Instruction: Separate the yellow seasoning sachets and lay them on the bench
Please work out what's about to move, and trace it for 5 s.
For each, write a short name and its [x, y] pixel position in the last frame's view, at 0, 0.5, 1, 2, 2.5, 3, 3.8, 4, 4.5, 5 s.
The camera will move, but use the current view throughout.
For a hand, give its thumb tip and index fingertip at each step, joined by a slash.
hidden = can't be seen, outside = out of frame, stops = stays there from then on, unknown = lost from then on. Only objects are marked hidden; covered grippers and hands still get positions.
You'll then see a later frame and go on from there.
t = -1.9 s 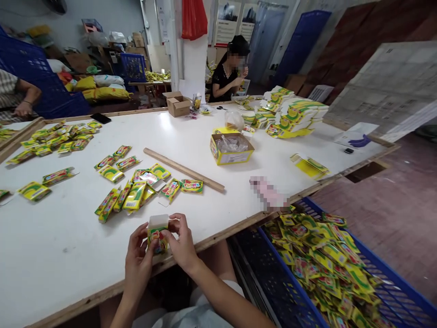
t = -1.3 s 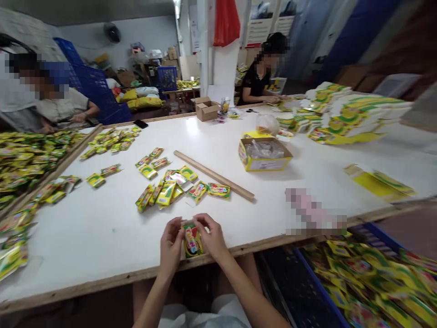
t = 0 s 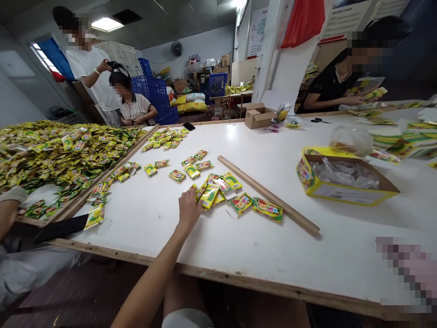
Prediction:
yellow-green seasoning sachet: [192, 193] [215, 225] [230, 254] [231, 254] hidden hidden hidden hidden hidden hidden
yellow-green seasoning sachet: [209, 195] [209, 195] [209, 195] [209, 195] [209, 195] [210, 205] [227, 253] [224, 253] stops
left hand: [201, 199]/[199, 189] [207, 221]/[201, 212] [227, 250]/[227, 235] [230, 233]/[229, 235] [223, 218]/[222, 210] [210, 202]/[207, 198] [225, 248]/[227, 233] [222, 241]/[223, 234] [221, 236]/[221, 233] [220, 237]/[222, 236]

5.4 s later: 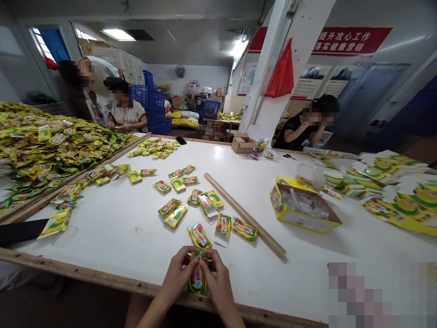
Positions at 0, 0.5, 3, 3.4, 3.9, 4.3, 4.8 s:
yellow-green seasoning sachet: [199, 237] [199, 237] [199, 240] [206, 275] [205, 273] [205, 273] [213, 277]
left hand: [200, 257]/[202, 251] [200, 257]/[201, 250] [197, 235]/[197, 232] [208, 264]/[201, 249] [204, 259]/[204, 250] [206, 256]/[207, 254] [208, 266]/[210, 255]
right hand: [201, 258]/[201, 254] [201, 259]/[201, 253] [268, 282]/[268, 277] [213, 261]/[213, 252] [214, 256]/[212, 252] [211, 255]/[210, 255] [222, 266]/[217, 263]

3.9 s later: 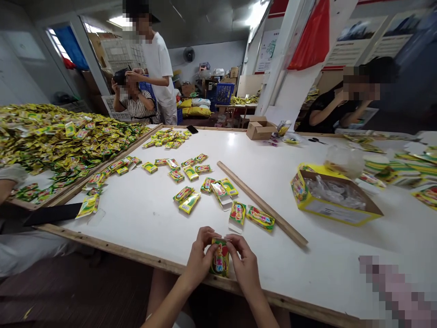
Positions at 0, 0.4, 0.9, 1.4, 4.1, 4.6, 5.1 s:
yellow-green seasoning sachet: [220, 257] [219, 256] [227, 261] outside hidden hidden hidden
left hand: [218, 243]/[218, 235] [221, 241]/[221, 239] [223, 250]/[225, 241] outside unknown
right hand: [228, 242]/[226, 238] [226, 241]/[224, 240] [237, 251]/[232, 248] outside outside outside/[409, 324] unknown

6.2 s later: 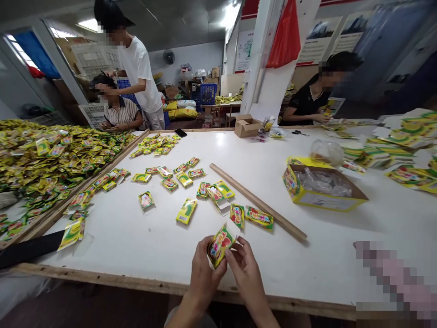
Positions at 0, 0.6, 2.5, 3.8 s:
yellow-green seasoning sachet: [221, 246] [228, 265] hidden hidden
yellow-green seasoning sachet: [186, 210] [186, 210] [203, 225] [229, 271]
left hand: [222, 257]/[214, 239] [227, 260]/[224, 242] [201, 226]/[199, 222] [227, 255]/[232, 250]
right hand: [227, 249]/[231, 236] [236, 254]/[232, 251] [295, 274]/[296, 270] [235, 254]/[232, 251]

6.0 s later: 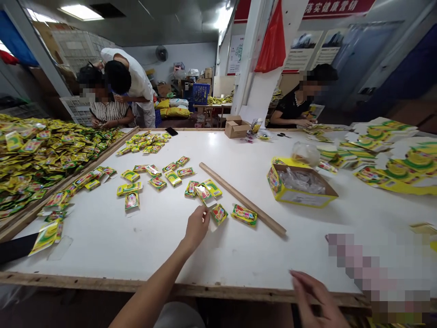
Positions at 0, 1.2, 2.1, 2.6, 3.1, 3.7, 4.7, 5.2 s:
yellow-green seasoning sachet: [218, 214] [209, 262] [207, 265] hidden hidden hidden hidden hidden
yellow-green seasoning sachet: [203, 192] [203, 192] [203, 192] [200, 195] [200, 213] [204, 263] [201, 266] hidden
left hand: [210, 213]/[213, 215] [205, 246]/[207, 241] [208, 249]/[211, 247] [206, 214]/[214, 202] [209, 216]/[208, 212] [207, 251]/[207, 248] [206, 246]/[209, 245] [162, 219]/[164, 216]
right hand: [284, 277]/[282, 269] [217, 242]/[217, 239] [212, 253]/[210, 249] unknown

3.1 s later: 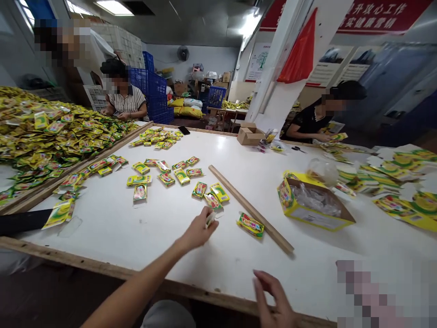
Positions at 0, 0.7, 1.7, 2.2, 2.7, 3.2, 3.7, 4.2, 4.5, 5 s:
yellow-green seasoning sachet: [210, 217] [210, 268] [207, 270] hidden hidden hidden hidden hidden hidden hidden
long wooden stick: [250, 208] [250, 208] [250, 208] [250, 208] [246, 206] [236, 194] [211, 178] [209, 174] [208, 174] [214, 182]
bunch of yellow-green sachets: [109, 165] [109, 165] [109, 165] [109, 165] [109, 165] [109, 165] [109, 165] [113, 163] [137, 166] [139, 184]
left hand: [216, 221]/[215, 217] [212, 256]/[211, 253] [211, 251]/[213, 250] [168, 216]/[170, 213] [146, 215]/[145, 207] [145, 198]/[127, 189] [118, 177]/[107, 175] [116, 164]/[105, 160] [145, 170]/[143, 161] [152, 186]/[153, 175]

